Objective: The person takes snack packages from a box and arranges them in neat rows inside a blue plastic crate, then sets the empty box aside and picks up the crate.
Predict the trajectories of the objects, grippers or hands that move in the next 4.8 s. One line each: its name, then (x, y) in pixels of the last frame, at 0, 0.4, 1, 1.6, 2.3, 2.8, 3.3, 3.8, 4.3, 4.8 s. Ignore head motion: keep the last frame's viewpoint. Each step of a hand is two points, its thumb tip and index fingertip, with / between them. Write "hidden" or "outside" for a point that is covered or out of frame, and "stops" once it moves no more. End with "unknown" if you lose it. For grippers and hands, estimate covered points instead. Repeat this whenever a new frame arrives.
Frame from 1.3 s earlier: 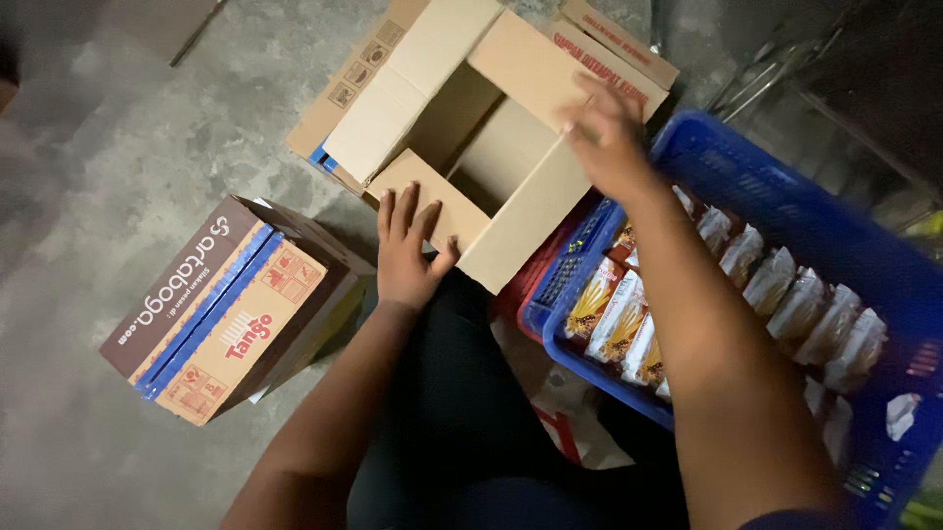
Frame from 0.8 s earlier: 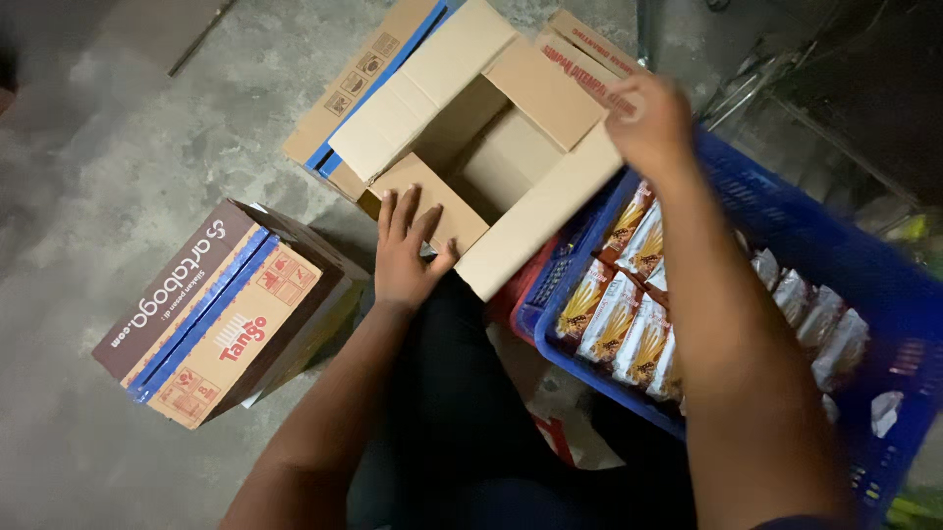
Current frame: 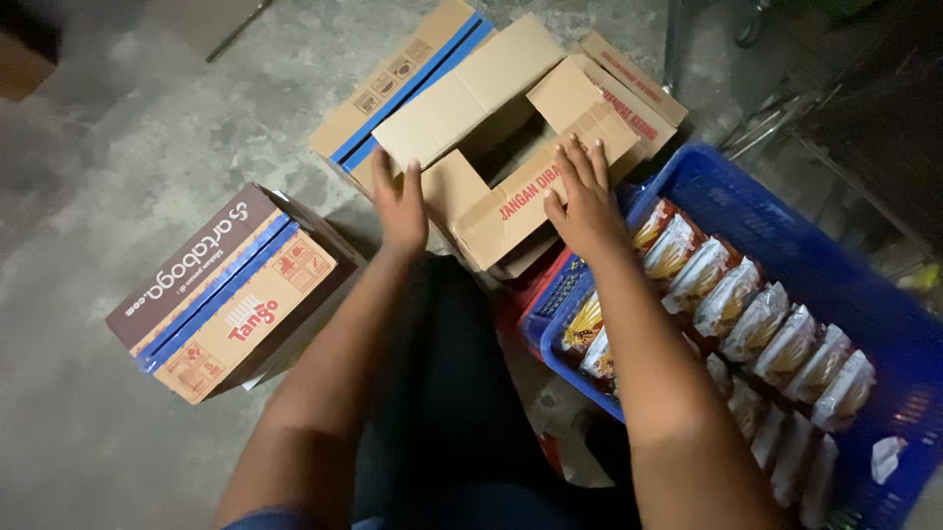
Sesame Sticks cardboard box with red lettering: (510, 152) (519, 156) (522, 157) (493, 147) (689, 25) (653, 78) (678, 72) (672, 79) stops
blue plastic crate of snack packages: (748, 339) (748, 339) (748, 339) (748, 339) (748, 339) (748, 339) (748, 339) (739, 364) (728, 347) (702, 365)
left hand: (418, 172)/(376, 154) (479, 220)/(475, 199) (473, 222)/(470, 190) (408, 155)/(416, 151) outside unknown
right hand: (553, 197)/(558, 154) (550, 197)/(558, 154) (558, 183)/(613, 131) (568, 169)/(606, 141) (727, 66)/(765, 26) (698, 107)/(725, 54) (727, 82)/(746, 54) (842, 399)/(844, 383) (790, 507)/(803, 496) (784, 514)/(793, 492)

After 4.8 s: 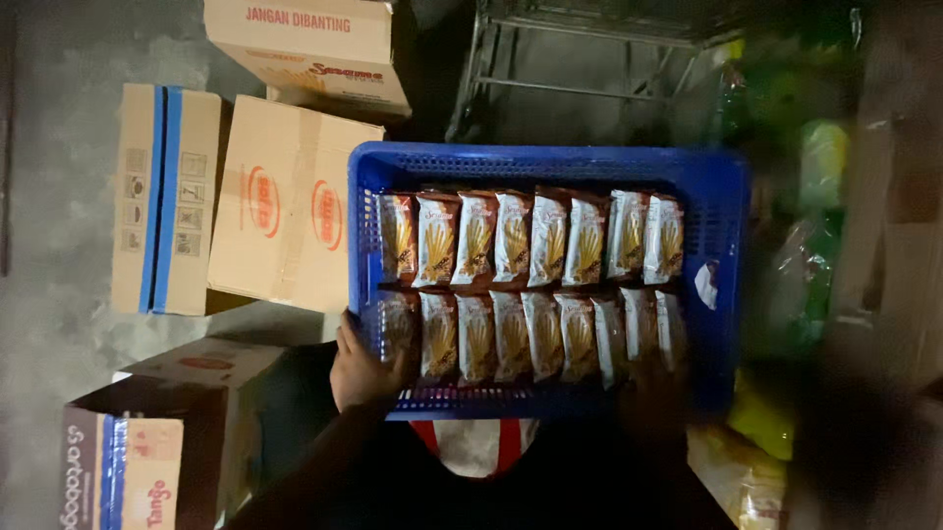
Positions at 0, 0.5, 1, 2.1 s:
blue plastic crate of snack packages: (544, 283) (556, 282) (522, 307) (218, 234)
left hand: (406, 354)/(346, 320) (361, 314)/(360, 276) (255, 356)/(255, 354) outside
right hand: (631, 392)/(634, 365) (707, 341)/(715, 339) (711, 366)/(730, 340) (346, 205)/(366, 208)

